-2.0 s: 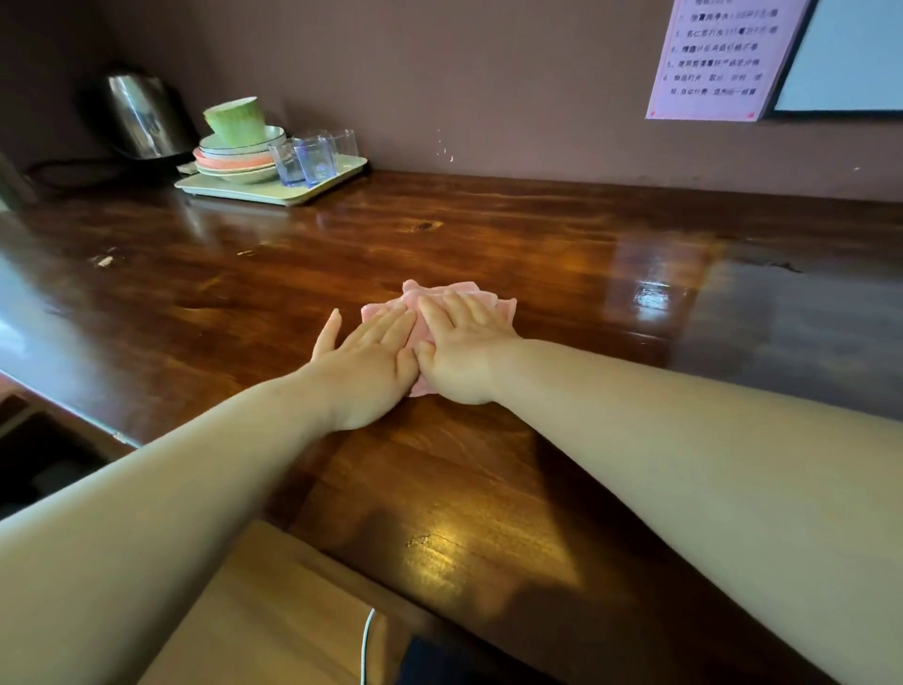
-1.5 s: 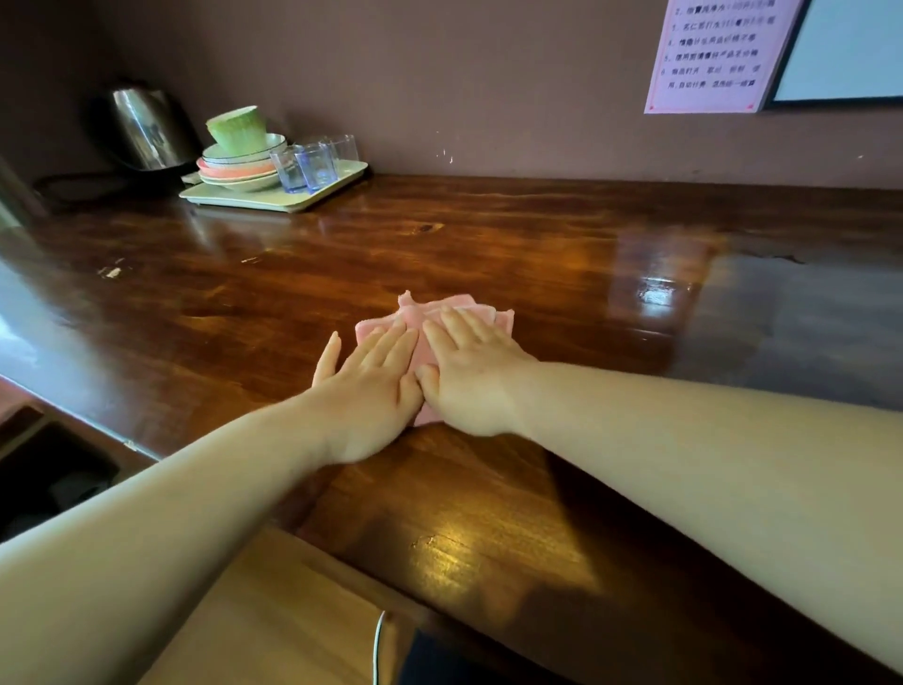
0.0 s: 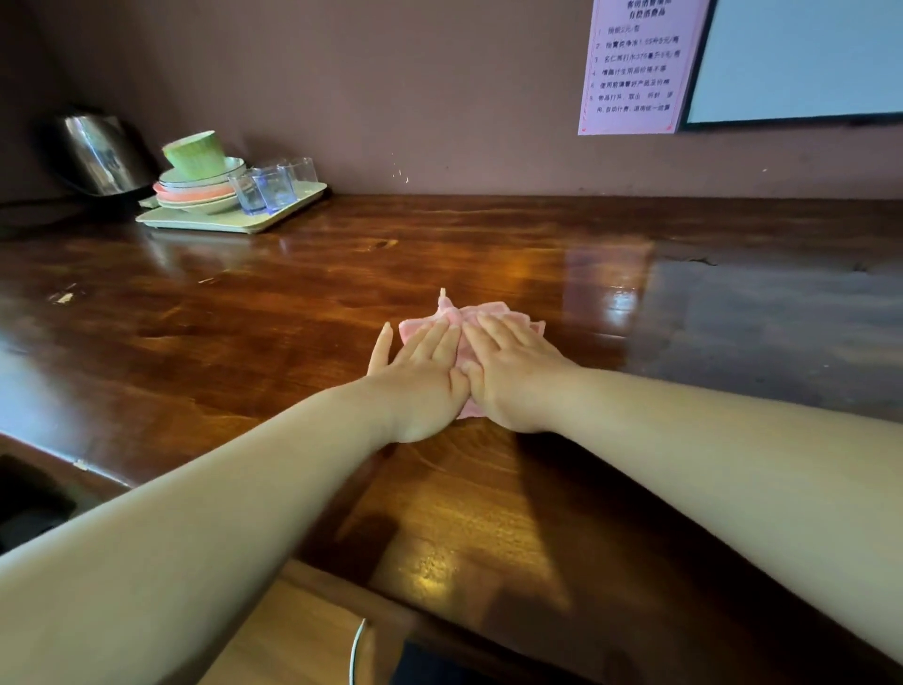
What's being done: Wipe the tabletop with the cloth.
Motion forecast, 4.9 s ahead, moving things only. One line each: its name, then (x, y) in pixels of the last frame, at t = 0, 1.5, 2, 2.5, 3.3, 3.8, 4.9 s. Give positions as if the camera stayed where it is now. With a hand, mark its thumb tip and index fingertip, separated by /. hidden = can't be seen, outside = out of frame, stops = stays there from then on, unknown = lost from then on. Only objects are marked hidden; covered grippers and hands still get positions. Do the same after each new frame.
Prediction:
pink cloth: (467, 349) (589, 352) (619, 329) (635, 337) (650, 373) (659, 419) (591, 411)
left hand: (461, 359)/(460, 317) (581, 363)/(580, 318) (612, 340)/(611, 299) (629, 346)/(626, 305) (637, 383)/(638, 329) (650, 439)/(646, 369) (567, 421)/(578, 359)
right hand: (463, 355)/(466, 313) (584, 360)/(588, 315) (616, 332)/(621, 295) (632, 342)/(639, 303) (644, 378)/(651, 329) (644, 436)/(652, 370) (577, 418)/(587, 360)

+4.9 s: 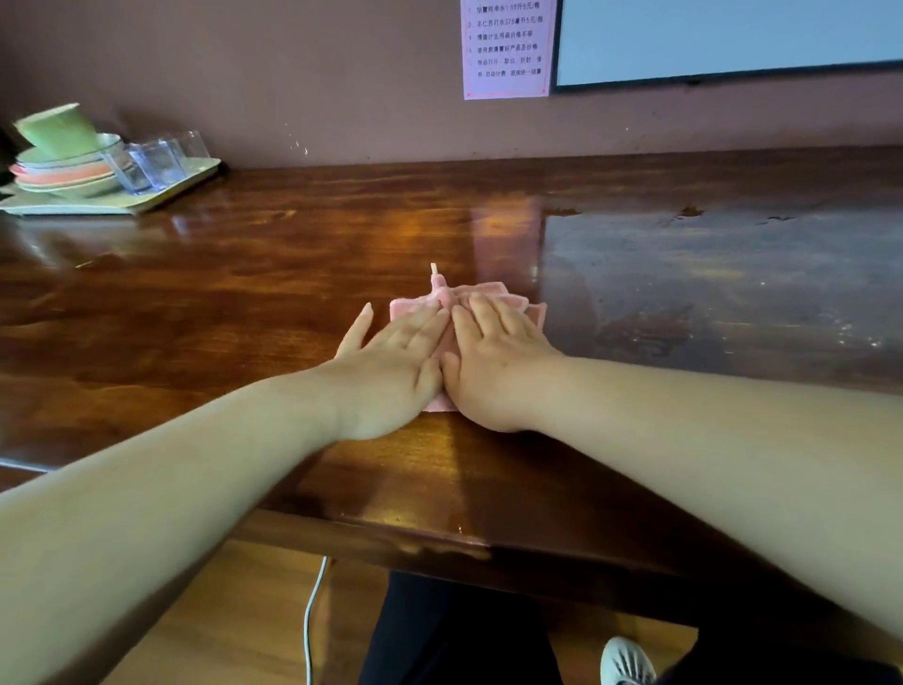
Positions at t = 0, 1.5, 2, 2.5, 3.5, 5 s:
pink cloth: (460, 339) hidden (345, 411) (391, 430) (461, 413) (555, 303)

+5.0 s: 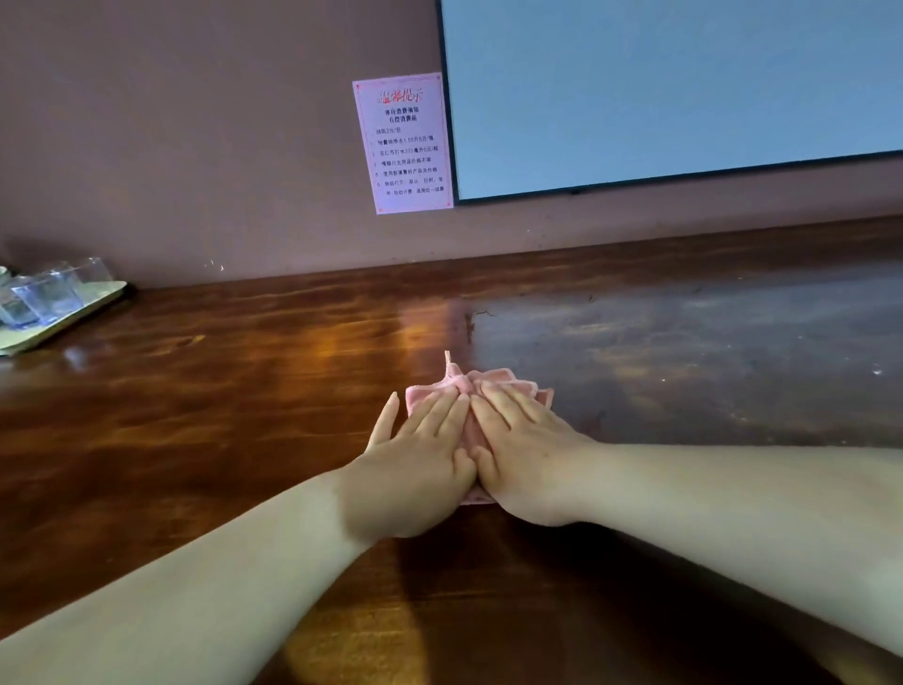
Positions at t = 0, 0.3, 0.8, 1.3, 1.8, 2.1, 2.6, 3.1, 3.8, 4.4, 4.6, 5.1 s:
pink cloth: (474, 424) (474, 379) (483, 338) (483, 308) (482, 289) (490, 282) (508, 268) (521, 267) (560, 289) (568, 286) (569, 275) (571, 287)
left hand: (460, 443)/(463, 390) (468, 389)/(465, 350) (479, 343)/(472, 315) (477, 313)/(468, 292) (480, 300)/(471, 281) (487, 290)/(479, 274) (509, 280)/(497, 264) (523, 273)/(509, 258) (543, 294)/(542, 274) (565, 295)/(561, 274) (565, 284)/(560, 267) (560, 296)/(554, 278)
right hand: (470, 446)/(472, 389) (473, 389)/(472, 349) (482, 346)/(475, 314) (483, 318)/(483, 289) (489, 303)/(486, 285) (497, 294)/(495, 278) (516, 280)/(517, 266) (530, 275)/(529, 263) (565, 300)/(566, 284) (578, 280)/(584, 272) (568, 274)/(558, 273) (561, 297)/(554, 274)

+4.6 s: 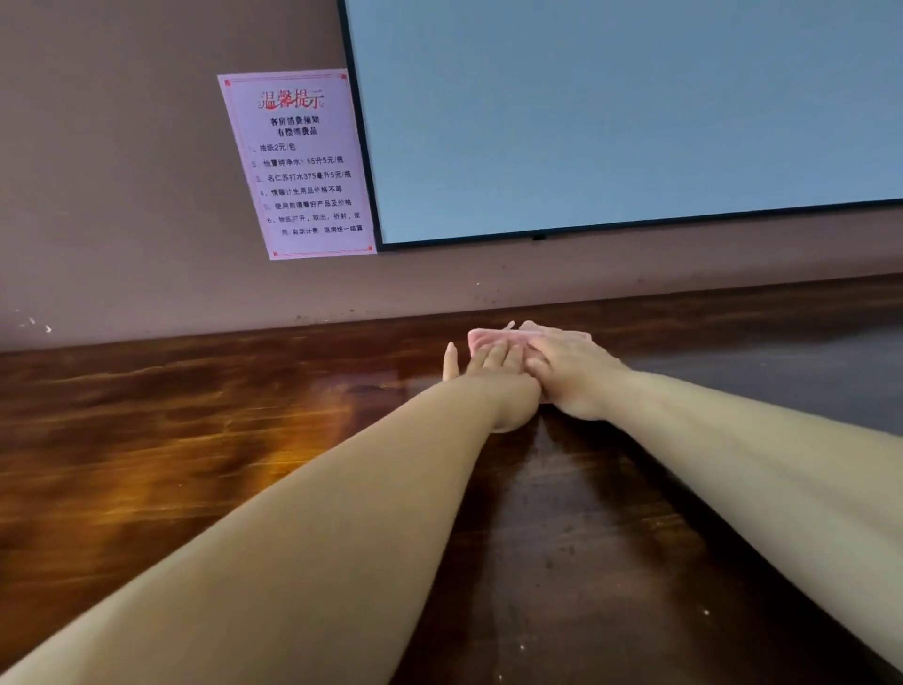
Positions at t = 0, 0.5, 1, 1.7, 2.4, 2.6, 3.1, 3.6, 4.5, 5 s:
pink cloth: (531, 356) (533, 374) (524, 395) (508, 382) (492, 376) (491, 404) (480, 407) (472, 399) (484, 402) (495, 437)
left hand: (525, 371)/(519, 340) (518, 394)/(509, 360) (505, 417)/(499, 376) (490, 402)/(484, 364) (473, 391)/(470, 357) (471, 425)/(468, 379) (458, 428)/(455, 383) (455, 421)/(449, 379) (469, 418)/(459, 379) (479, 465)/(468, 409)
right hand: (529, 356)/(516, 350) (520, 390)/(509, 350) (512, 408)/(505, 366) (492, 407)/(487, 361) (476, 394)/(473, 352) (475, 416)/(475, 374) (463, 417)/(463, 374) (458, 413)/(458, 370) (471, 416)/(465, 370) (481, 453)/(476, 404)

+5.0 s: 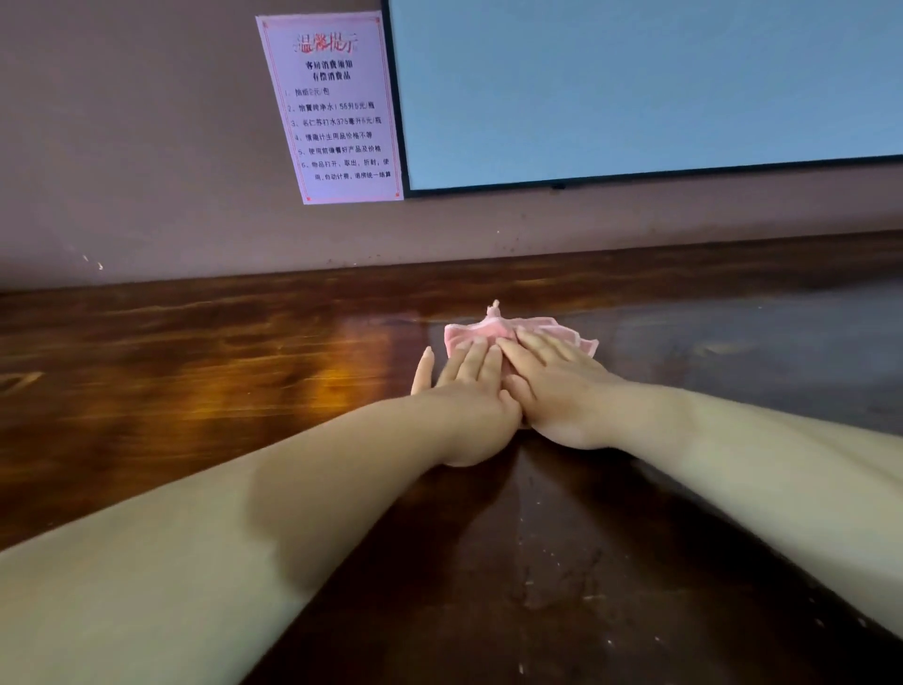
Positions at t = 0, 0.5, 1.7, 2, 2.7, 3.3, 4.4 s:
pink cloth: (515, 362) (525, 390) (535, 425) (537, 434) (551, 502) (545, 496) (554, 573)
left hand: (501, 382)/(492, 338) (510, 417)/(500, 365) (515, 460)/(499, 398) (522, 472)/(508, 409) (527, 555)/(511, 465) (524, 538)/(510, 453) (525, 635)/(510, 515)
right hand: (503, 374)/(498, 336) (512, 405)/(507, 359) (521, 440)/(514, 385) (520, 449)/(512, 392) (531, 528)/(523, 446) (524, 508)/(519, 434) (528, 598)/(523, 494)

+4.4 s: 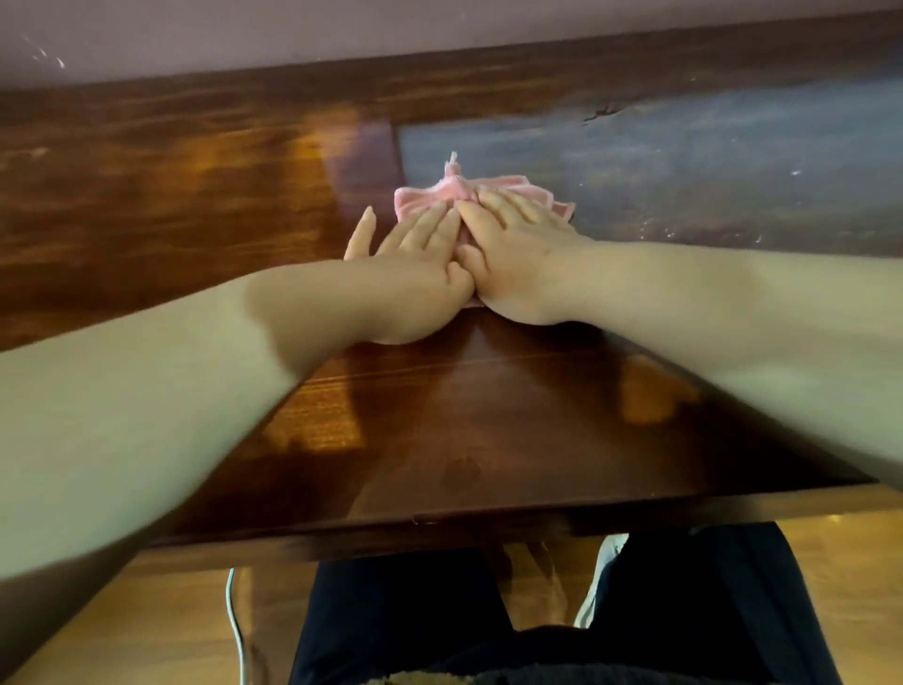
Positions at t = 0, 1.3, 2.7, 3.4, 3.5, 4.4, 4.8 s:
pink cloth: (478, 233) (484, 249) (471, 341) (461, 330) (466, 342) (529, 325) (550, 298)
left hand: (454, 256)/(450, 201) (466, 281)/(460, 222) (439, 384)/(448, 280) (427, 360)/(436, 269) (436, 375)/(443, 281) (523, 358)/(506, 269) (532, 332)/(525, 254)
right hand: (458, 239)/(461, 192) (467, 265)/(469, 212) (445, 366)/(454, 282) (439, 357)/(445, 272) (444, 369)/(449, 282) (520, 352)/(509, 267) (536, 321)/(531, 248)

